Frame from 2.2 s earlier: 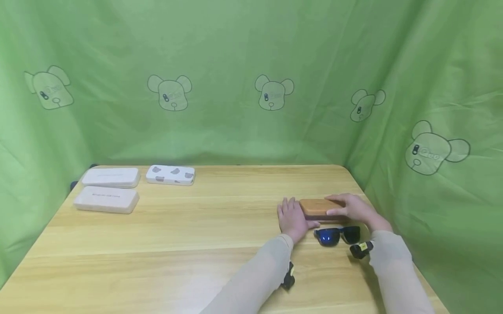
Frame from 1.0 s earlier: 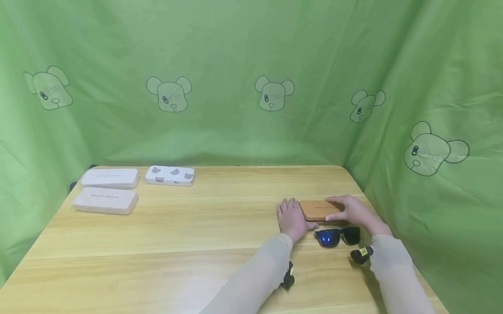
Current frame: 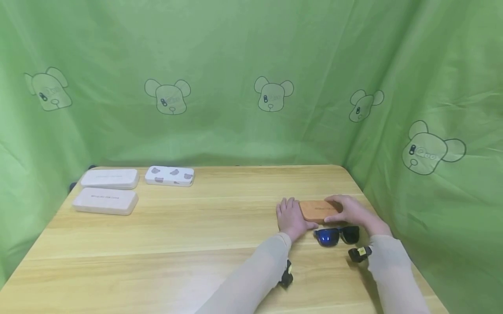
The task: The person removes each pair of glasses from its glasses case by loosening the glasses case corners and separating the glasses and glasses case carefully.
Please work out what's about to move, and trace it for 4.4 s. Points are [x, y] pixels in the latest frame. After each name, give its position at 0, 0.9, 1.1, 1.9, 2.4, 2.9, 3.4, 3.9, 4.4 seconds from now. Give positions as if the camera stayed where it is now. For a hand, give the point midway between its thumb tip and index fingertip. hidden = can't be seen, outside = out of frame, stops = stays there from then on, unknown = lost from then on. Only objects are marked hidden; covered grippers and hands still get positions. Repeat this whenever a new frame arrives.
left hand: [319, 212] [312, 212] [307, 211] [283, 207] [267, 198] [241, 188] [213, 182] [203, 181] [194, 176]
right hand: [336, 209] [340, 207] [342, 205] [333, 203] [316, 200] [296, 194] [275, 192] [254, 188] [233, 186]

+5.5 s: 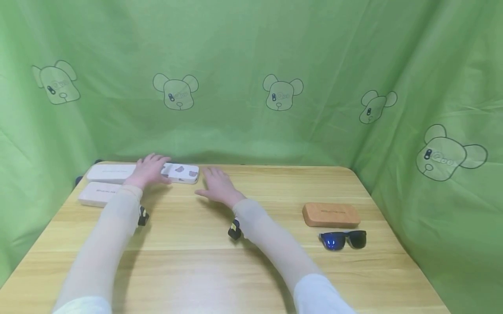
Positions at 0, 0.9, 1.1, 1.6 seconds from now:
left hand: [185, 169] [174, 170] stops

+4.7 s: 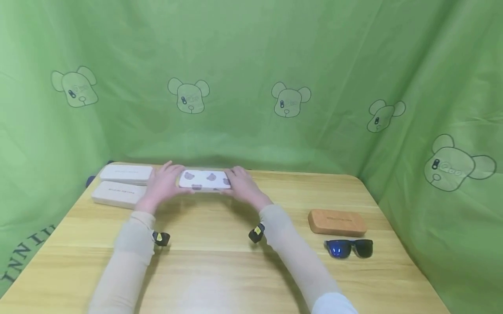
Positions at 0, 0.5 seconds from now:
left hand: [203, 178] [212, 182]

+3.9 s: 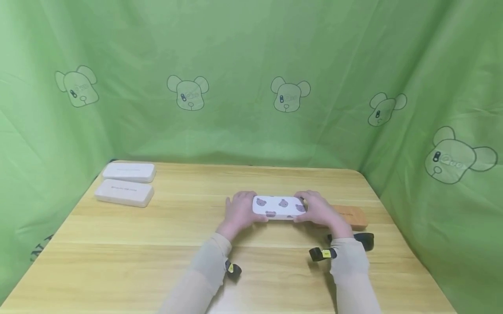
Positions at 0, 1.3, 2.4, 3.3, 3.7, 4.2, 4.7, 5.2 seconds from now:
white patterned glasses case: [279, 208] [287, 214] stops
left hand: [274, 206] [281, 212] [281, 214] unknown
right hand: [306, 207] [313, 215] [298, 214] [297, 213] [298, 211] [299, 209] stops

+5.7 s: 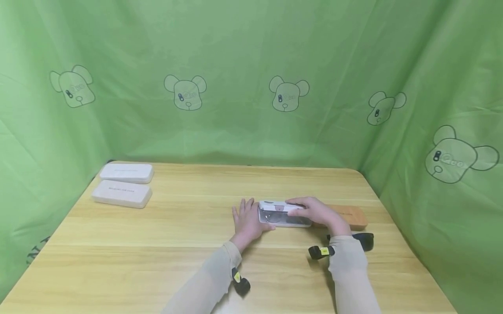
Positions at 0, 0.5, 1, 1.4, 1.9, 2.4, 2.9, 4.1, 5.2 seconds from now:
right hand: [299, 207] [300, 202] [298, 199] [300, 194] [306, 189] [305, 188] [301, 201] [294, 210] [296, 212]

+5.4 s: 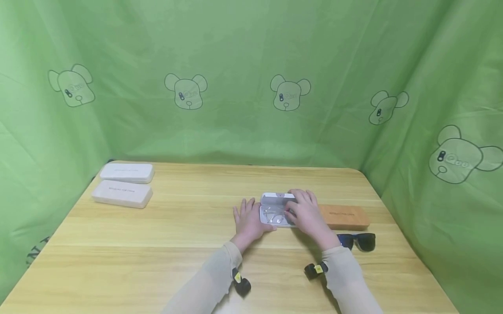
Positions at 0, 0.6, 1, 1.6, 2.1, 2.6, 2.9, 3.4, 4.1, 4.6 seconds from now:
clear thin-framed glasses: [284, 217] [284, 216] [285, 214] [287, 211] [287, 212] [289, 220] [291, 228] [292, 235] stops
right hand: [297, 212] [299, 211] [300, 211] [304, 208] [306, 208] [308, 215] [308, 222] [308, 228] [308, 232] [309, 233]

